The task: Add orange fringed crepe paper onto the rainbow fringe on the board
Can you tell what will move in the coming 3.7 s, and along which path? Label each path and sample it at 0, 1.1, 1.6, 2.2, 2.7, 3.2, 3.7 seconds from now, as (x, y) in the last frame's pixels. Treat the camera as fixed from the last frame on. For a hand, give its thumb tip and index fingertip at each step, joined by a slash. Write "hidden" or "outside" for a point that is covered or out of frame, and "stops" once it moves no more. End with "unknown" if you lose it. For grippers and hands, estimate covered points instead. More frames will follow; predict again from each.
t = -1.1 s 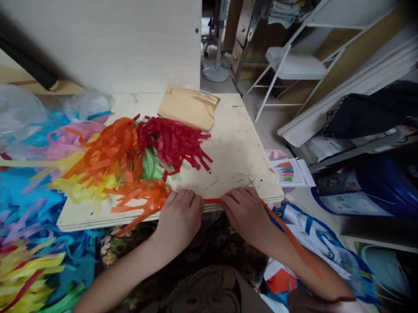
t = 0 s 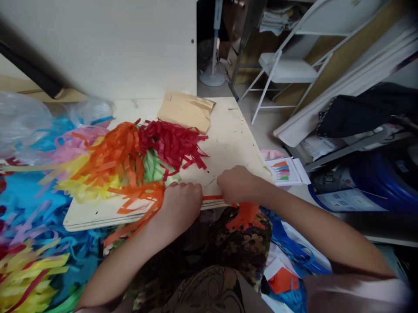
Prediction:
orange fringed crepe paper: (212, 197) (214, 200) (224, 274) outside outside (195, 302) outside
left hand: (198, 191)/(194, 196) (198, 211)/(204, 202) (205, 281)/(211, 272) outside outside/(203, 303) (203, 258)/(202, 244) outside/(201, 291)
right hand: (225, 194)/(226, 193) (231, 205)/(227, 201) (240, 271)/(241, 269) outside outside/(205, 312) (201, 262)/(203, 262) (208, 294)/(211, 291)

